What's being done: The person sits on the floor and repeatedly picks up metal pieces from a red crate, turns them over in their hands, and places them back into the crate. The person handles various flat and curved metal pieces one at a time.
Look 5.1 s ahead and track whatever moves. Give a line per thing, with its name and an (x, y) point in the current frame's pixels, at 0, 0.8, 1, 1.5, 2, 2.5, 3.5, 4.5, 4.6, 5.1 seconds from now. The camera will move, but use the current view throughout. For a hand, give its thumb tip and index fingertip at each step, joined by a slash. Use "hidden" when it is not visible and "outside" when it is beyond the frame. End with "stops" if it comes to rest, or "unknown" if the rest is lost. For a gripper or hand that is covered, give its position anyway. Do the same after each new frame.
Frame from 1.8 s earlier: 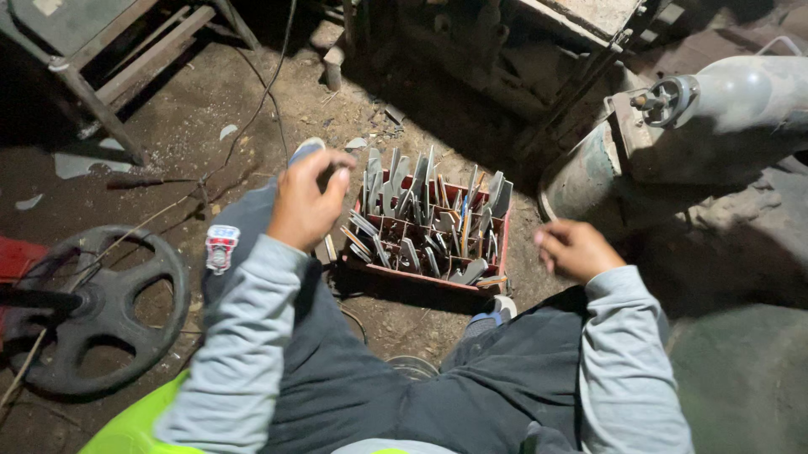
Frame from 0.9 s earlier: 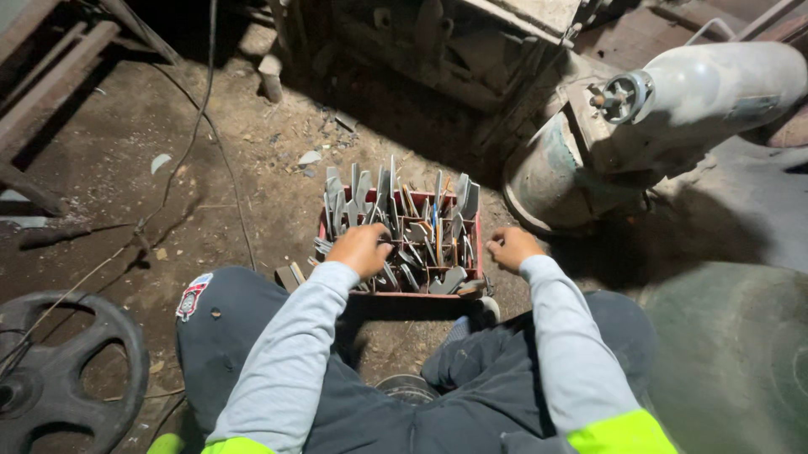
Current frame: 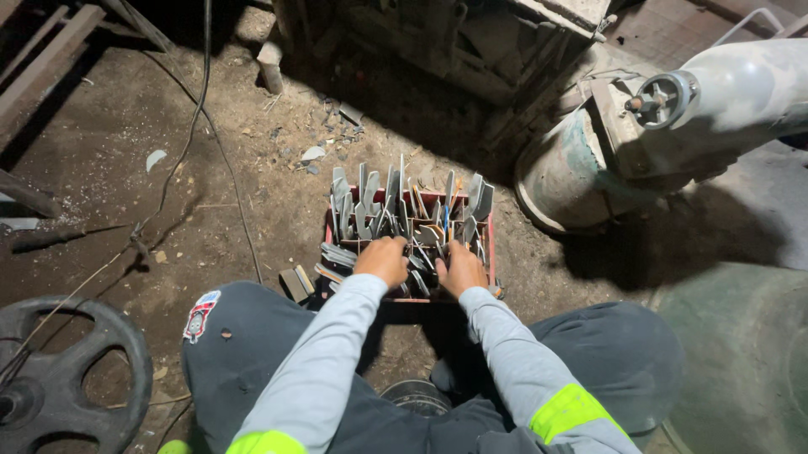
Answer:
stack of curved grey metal plates: (419, 280) (426, 260) (425, 259) (438, 229) (413, 242) (418, 232) (437, 231) (435, 235) stops
left hand: (406, 262)/(404, 246) (419, 271)/(416, 249) (410, 262)/(418, 245) (446, 239)/(435, 211) (381, 188)/(414, 203) (396, 203)/(412, 211) (407, 202)/(411, 186) (404, 207)/(412, 199) (402, 207)/(410, 199) (383, 204)/(387, 191)
right hand: (438, 262)/(449, 252) (440, 265)/(448, 257) (429, 278)/(434, 260) (447, 241)/(445, 230) (421, 271)/(435, 244) (426, 252)/(425, 231) (463, 228)/(454, 217) (460, 233)/(455, 231) (450, 238)/(444, 223) (458, 237)/(444, 226)

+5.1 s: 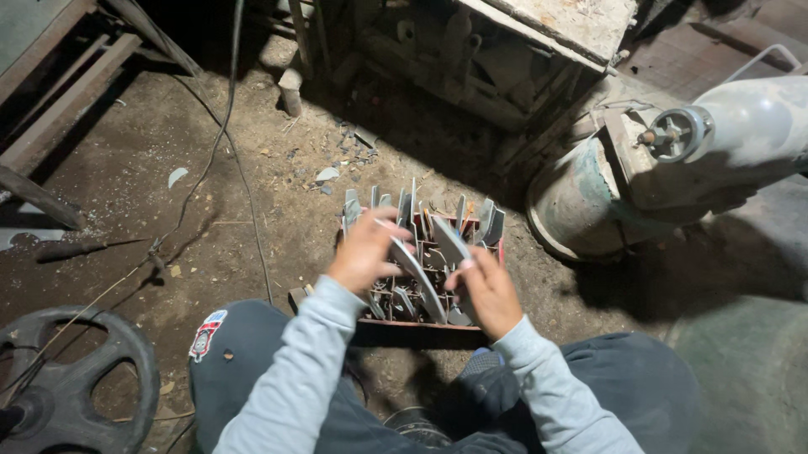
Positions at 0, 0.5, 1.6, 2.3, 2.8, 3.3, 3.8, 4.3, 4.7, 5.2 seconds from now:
stack of curved grey metal plates: (437, 259) (419, 257) (405, 249) (405, 257) (406, 261) (406, 252) (423, 237) (419, 269) (410, 266) (411, 277)
left hand: (391, 227)/(396, 213) (381, 223)/(405, 235) (381, 207)/(394, 193) (387, 212)/(402, 198) (379, 208)/(389, 202) (375, 206)/(384, 202) (396, 205)/(403, 191) (390, 197)/(399, 236) (346, 184)/(376, 248) (376, 198)/(402, 230)
right hand: (465, 259)/(451, 248) (451, 283)/(457, 233) (431, 282)/(423, 245) (428, 301)/(420, 251) (445, 298)/(435, 249) (434, 292)/(422, 263) (444, 257)/(451, 251) (435, 269)/(427, 266) (446, 242)/(445, 271) (439, 284)/(432, 267)

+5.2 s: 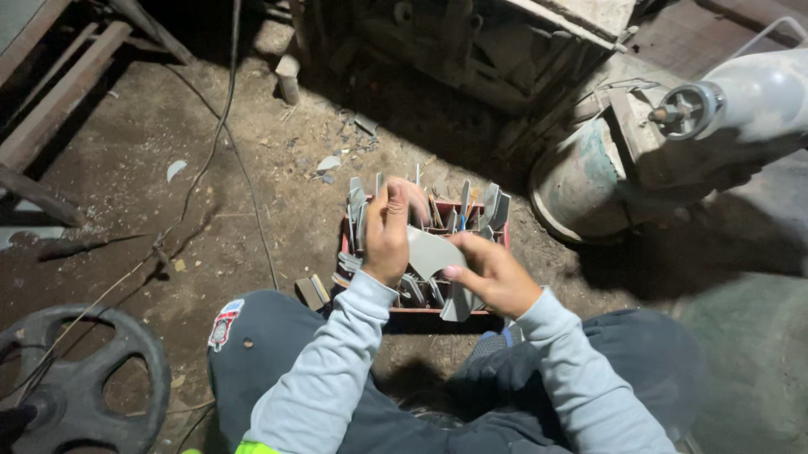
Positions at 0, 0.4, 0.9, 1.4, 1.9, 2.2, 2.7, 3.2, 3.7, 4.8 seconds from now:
stack of curved grey metal plates: (437, 259) (448, 271) (443, 294) stops
stack of grey plates with orange middle layer: hidden (468, 255) (468, 255) (468, 255) (469, 250) (470, 248) (473, 255) (499, 228) (460, 234) (461, 244)
left hand: (389, 185)/(414, 217) (394, 188)/(390, 188) (415, 220)/(404, 219) (407, 221)/(398, 218) (420, 240)/(407, 231) (423, 245)/(408, 234) (456, 255)/(468, 243) (500, 234)/(490, 194) (438, 219)/(440, 217) (425, 220)/(430, 205)
right hand: (449, 272)/(441, 255) (452, 286)/(457, 272) (456, 307)/(455, 295) (494, 254)/(494, 250) (453, 272)/(480, 236) (455, 268)/(474, 253) (457, 270)/(478, 250) (483, 252)/(492, 218) (466, 253)/(470, 233) (473, 259)/(465, 242)

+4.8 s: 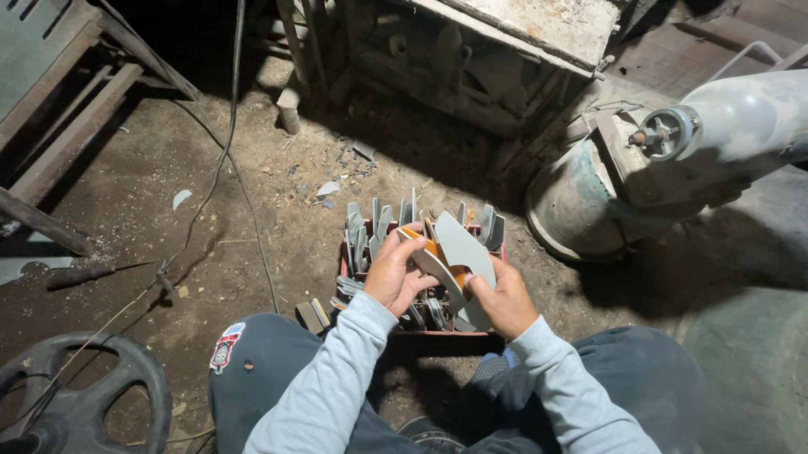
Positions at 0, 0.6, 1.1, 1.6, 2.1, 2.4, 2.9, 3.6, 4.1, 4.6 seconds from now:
stack of grey plates with orange middle layer: (449, 264) (449, 273) (436, 260) (437, 273) (424, 270) (423, 269) (421, 265) (416, 261) (446, 262) (425, 281)
left hand: (419, 239)/(424, 225) (429, 251)/(438, 232) (385, 236)/(417, 232) (415, 241)/(410, 232) (398, 234)/(399, 219) (394, 233)/(401, 217) (402, 233)/(409, 215) (393, 233)/(388, 222) (410, 204)/(410, 188) (373, 221)/(405, 269)
right hand: (467, 277)/(459, 260) (458, 287)/(473, 253) (449, 285)/(465, 255) (439, 302)/(442, 261) (446, 299)/(432, 263) (444, 301)/(432, 267) (441, 301)/(430, 264) (445, 294)/(445, 283) (456, 275)/(456, 269) (441, 272)/(435, 268)

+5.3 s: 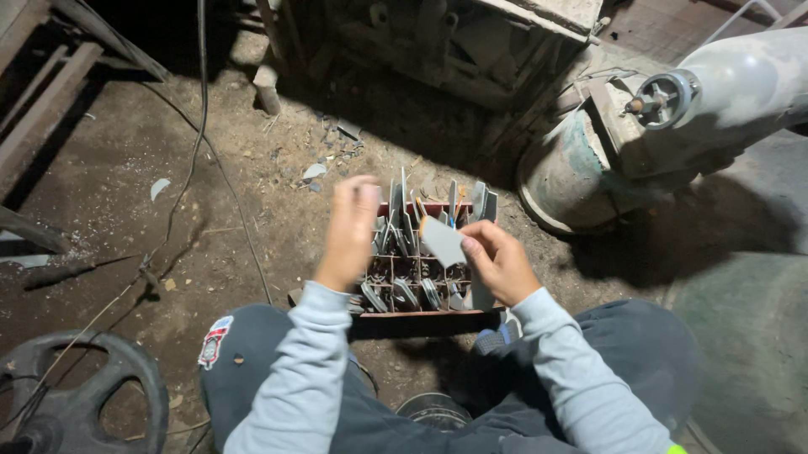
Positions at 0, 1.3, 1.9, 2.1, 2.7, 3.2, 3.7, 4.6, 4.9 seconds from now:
stack of grey plates with orange middle layer: (451, 248) (460, 259) (491, 260) (491, 260) (491, 260) hidden hidden hidden hidden
stack of orange and grey hooked plates: hidden hidden hidden hidden hidden hidden (522, 238) (444, 246) (453, 237)
left hand: (369, 188)/(377, 184) (335, 282)/(321, 270) (438, 259)/(431, 244) (442, 256)/(432, 245) (442, 268)/(431, 263) (441, 247)/(432, 241) (500, 281)/(482, 247) (427, 223)/(426, 204) (415, 222)/(406, 200)
right hand: (465, 245)/(461, 240) (469, 271)/(467, 255) (520, 215)/(517, 214) (516, 219)/(515, 216) (491, 250)/(500, 243) (483, 264)/(494, 262) (515, 219)/(540, 220) (469, 251)/(460, 242) (495, 238)/(488, 231)

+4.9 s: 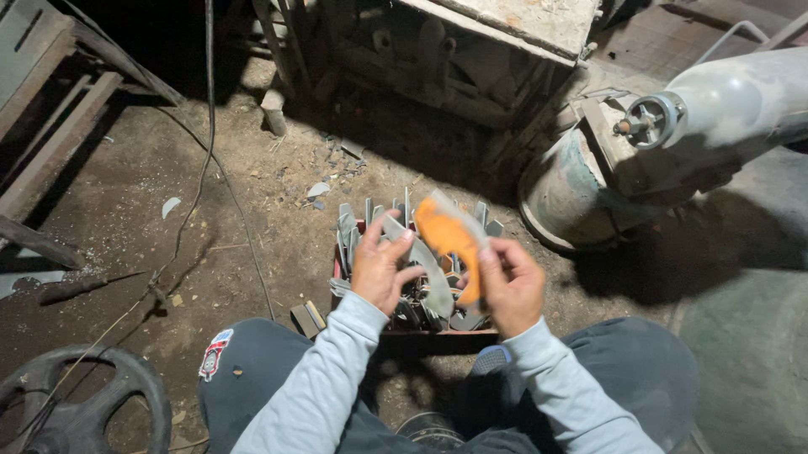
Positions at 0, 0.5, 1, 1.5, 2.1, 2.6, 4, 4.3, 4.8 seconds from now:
stack of orange and grey hooked plates: (444, 250) (426, 259) (417, 260) (412, 248) (420, 260) (418, 260) (470, 254) (455, 290) (455, 286)
left hand: (407, 235)/(399, 214) (385, 230)/(390, 229) (376, 229)/(394, 228) (393, 227)/(396, 219) (408, 236)/(408, 217) (396, 229)/(394, 209) (426, 250)/(416, 224) (433, 298)/(430, 286) (435, 283)/(438, 269)
right hand: (484, 251)/(478, 245) (451, 257)/(463, 249) (425, 283)/(433, 251) (432, 274)/(422, 243) (436, 293)/(424, 254) (446, 312)/(433, 263) (481, 261)/(483, 249) (474, 297)/(467, 283) (480, 289)/(473, 278)

